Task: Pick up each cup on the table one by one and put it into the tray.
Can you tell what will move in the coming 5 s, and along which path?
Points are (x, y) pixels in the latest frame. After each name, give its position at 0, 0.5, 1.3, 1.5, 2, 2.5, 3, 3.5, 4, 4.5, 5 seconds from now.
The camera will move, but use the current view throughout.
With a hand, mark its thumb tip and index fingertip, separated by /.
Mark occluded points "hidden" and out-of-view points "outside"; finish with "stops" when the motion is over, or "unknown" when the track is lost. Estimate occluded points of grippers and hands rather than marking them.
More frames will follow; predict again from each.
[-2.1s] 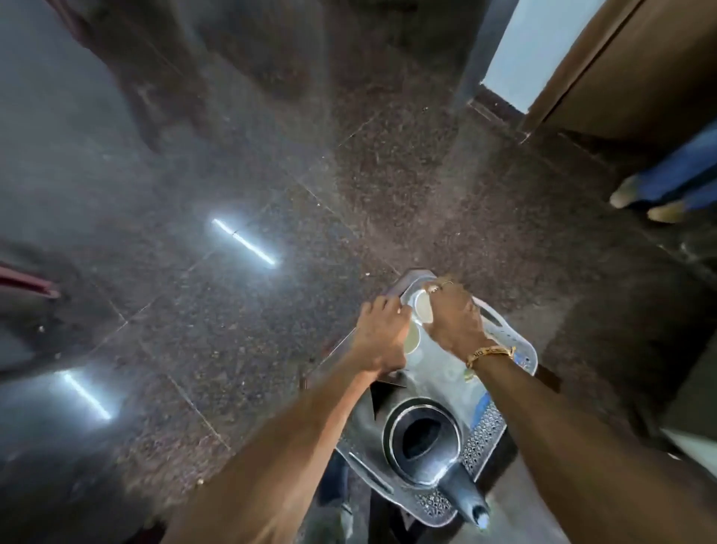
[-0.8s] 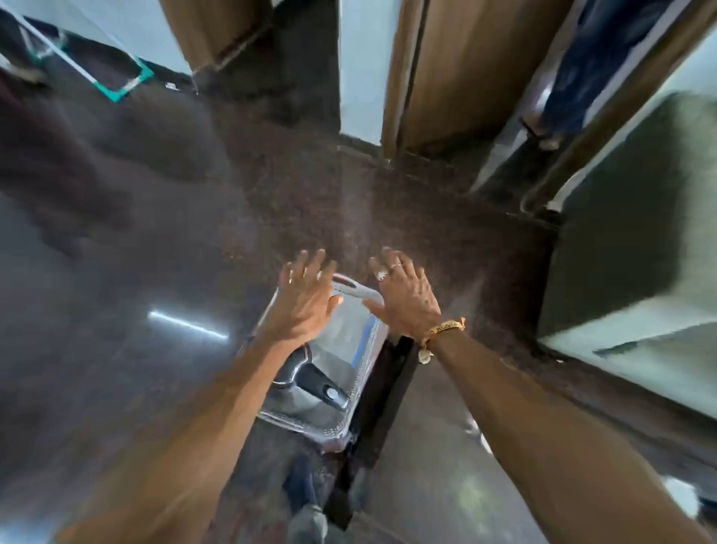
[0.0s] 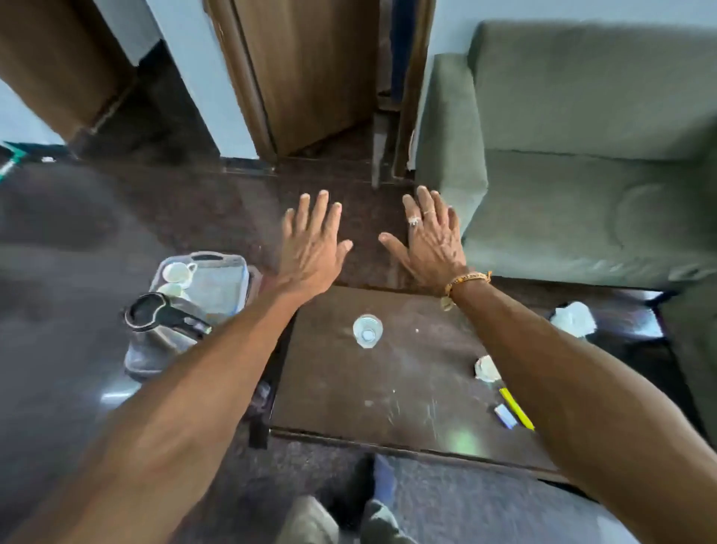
white cup: (487, 368) (487, 368) (487, 368) (487, 368) (487, 368) (491, 370) (473, 355) (401, 319) (257, 298) (206, 297) (165, 264)
white cup: hidden (491, 328) (491, 328) (491, 328) (491, 328) (488, 328) (492, 330) (429, 301) (305, 278) (243, 273) (196, 242)
left hand: (346, 243)/(332, 206) (407, 288)/(396, 242) (517, 336)/(520, 292) (514, 361)/(517, 319) (493, 380)/(489, 340) (487, 383)/(489, 357) (470, 374)/(472, 343) (412, 342)/(397, 307) (261, 321)/(250, 286) (200, 317)/(197, 282) (157, 273)/(154, 248)
right hand: (383, 233)/(410, 198) (465, 293)/(500, 257) (578, 338)/(614, 311) (563, 353)/(589, 328) (515, 347)/(524, 324) (500, 335)/(486, 313) (492, 340)/(494, 315) (426, 320)/(430, 278) (300, 303)/(303, 254) (243, 286)/(238, 261) (201, 253)/(193, 227)

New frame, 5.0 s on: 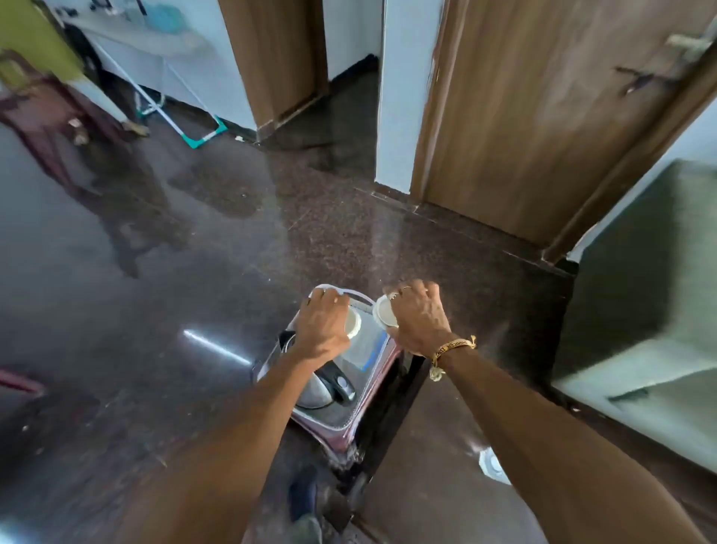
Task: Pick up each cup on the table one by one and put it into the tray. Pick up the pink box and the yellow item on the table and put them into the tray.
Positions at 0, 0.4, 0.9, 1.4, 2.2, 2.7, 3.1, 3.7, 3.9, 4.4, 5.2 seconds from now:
white cup: (350, 322) (337, 309) (344, 321) (341, 331) stops
white cup: (387, 311) (364, 297) (356, 306) (350, 311) (354, 317) stops
left hand: (341, 330)/(346, 301) (335, 306)/(337, 291) (339, 330)/(341, 308) (334, 345)/(335, 324) (345, 307)/(352, 293) (448, 369)/(449, 329) (549, 448)/(548, 394) outside outside outside outside
right hand: (390, 326)/(390, 294) (371, 306)/(369, 290) (359, 317)/(358, 301) (357, 313)/(348, 303) (374, 309)/(379, 281) (472, 372)/(497, 335) (602, 457)/(644, 413) outside outside outside outside

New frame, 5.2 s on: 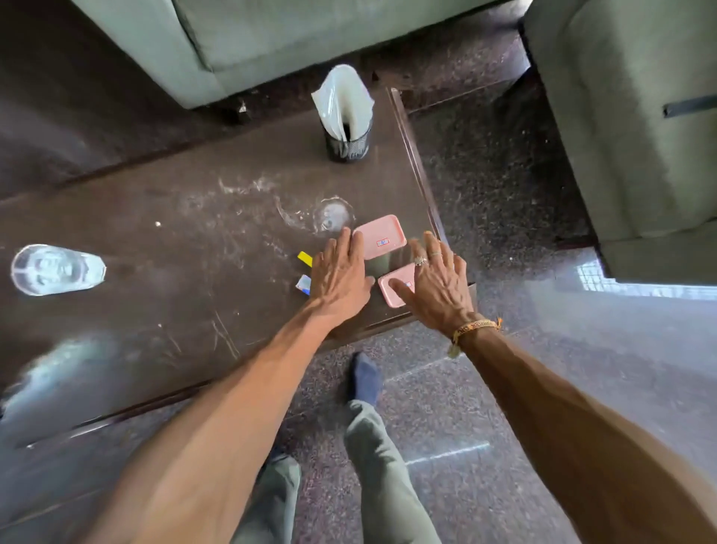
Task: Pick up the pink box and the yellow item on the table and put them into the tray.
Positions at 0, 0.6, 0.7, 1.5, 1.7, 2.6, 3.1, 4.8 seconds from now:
pink lidded box: (397, 286) (402, 288) (401, 283) (381, 232) (381, 232) (183, 269) outside outside
left hand: (369, 279)/(355, 232) (390, 293)/(387, 288) (387, 289)/(384, 282) (364, 212)/(344, 213) (379, 195)/(361, 198) (156, 267)/(183, 267) outside outside
right hand: (392, 279)/(416, 239) (424, 278)/(422, 277) (423, 271)/(421, 272) (410, 252)/(403, 243) (424, 234)/(401, 250) (167, 255)/(191, 283) outside unknown

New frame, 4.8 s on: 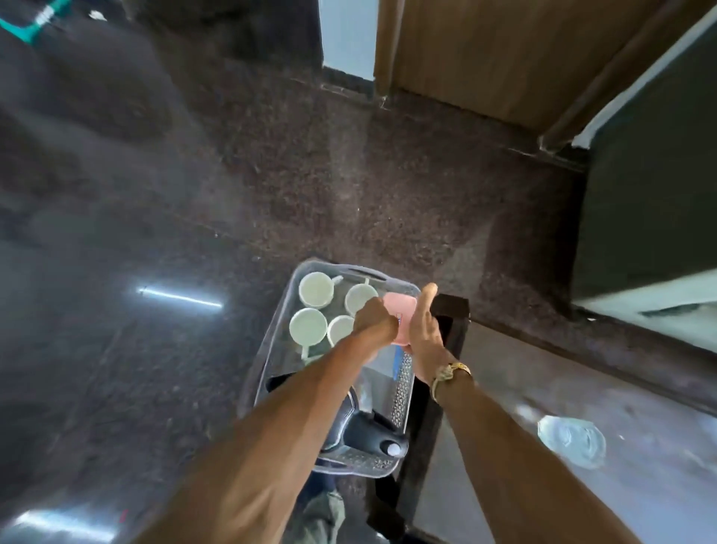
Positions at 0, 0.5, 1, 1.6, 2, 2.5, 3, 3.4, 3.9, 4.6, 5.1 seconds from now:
left hand: (392, 313)/(386, 310) (402, 308)/(387, 300) (380, 313)/(374, 306) (522, 433)/(525, 377) outside outside outside outside outside outside outside

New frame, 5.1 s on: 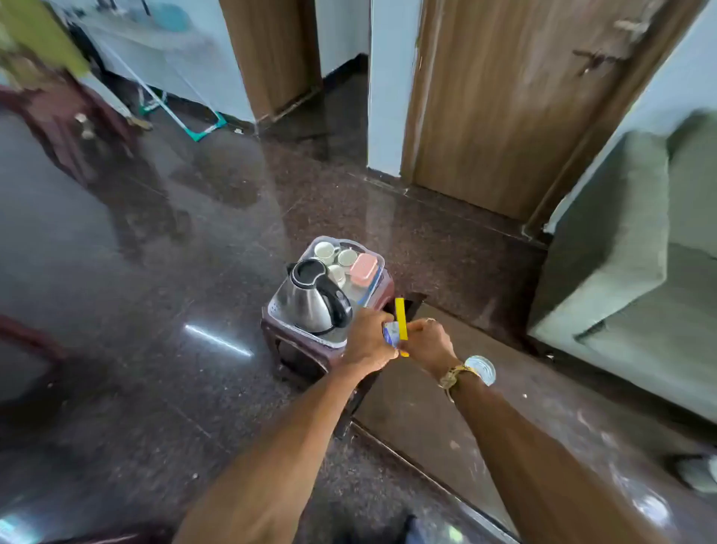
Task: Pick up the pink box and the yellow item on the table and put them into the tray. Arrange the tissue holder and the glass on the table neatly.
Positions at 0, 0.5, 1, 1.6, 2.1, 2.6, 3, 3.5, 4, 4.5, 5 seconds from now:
yellow stick: (401, 323) (370, 292) (361, 296) (365, 298) (360, 293) (356, 289) stops
small blue and white box: (391, 333) (364, 295) hidden hidden hidden (346, 304) stops
black holder with tissues: (697, 472) (697, 472) (697, 472) (697, 472) (697, 472) (697, 472) (697, 472) (697, 472) (697, 472) (697, 472) outside
left hand: (396, 357)/(389, 344) (363, 291)/(361, 282) (351, 284)/(353, 284) (349, 273)/(351, 272) (359, 270)/(367, 256) (438, 301)/(447, 273) (555, 430)/(574, 389) outside outside outside/(700, 441) outside
right hand: (394, 343)/(397, 343) (360, 295)/(366, 301) (362, 297)/(361, 297) (361, 291)/(358, 290) (366, 272)/(383, 264) (440, 305)/(482, 295) (565, 438)/(636, 429) outside outside outside (716, 489)/outside

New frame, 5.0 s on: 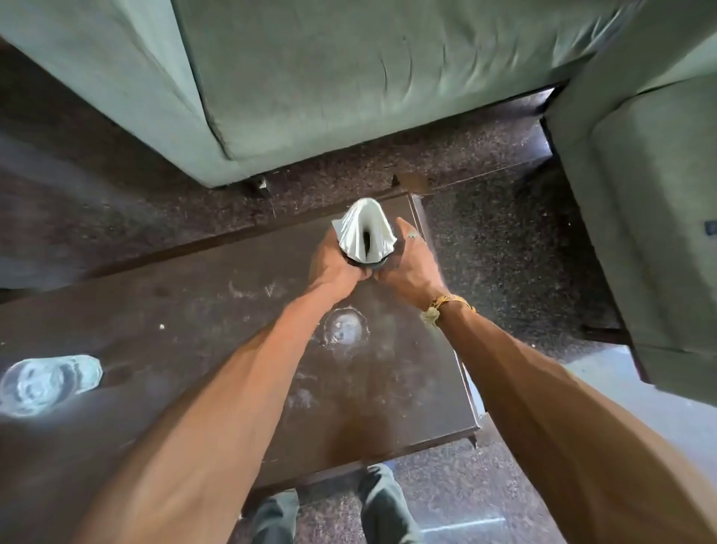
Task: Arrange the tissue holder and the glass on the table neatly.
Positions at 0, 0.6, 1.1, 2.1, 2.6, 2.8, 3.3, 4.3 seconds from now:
clear drinking glass: (47, 384) (47, 384) (47, 384) (47, 384) (47, 384) (47, 384) (43, 381) (158, 296)
left hand: (378, 273)/(356, 235) (372, 280)/(361, 250) (272, 377)/(246, 327) outside (16, 452)/outside (45, 431)/outside (53, 408)/(23, 360) (156, 309)/(142, 269)
right hand: (364, 270)/(395, 223) (361, 272)/(379, 242) (371, 372)/(404, 314) outside (24, 450)/(42, 359) (48, 427)/(53, 350) (36, 413)/(58, 352) (150, 324)/(173, 280)

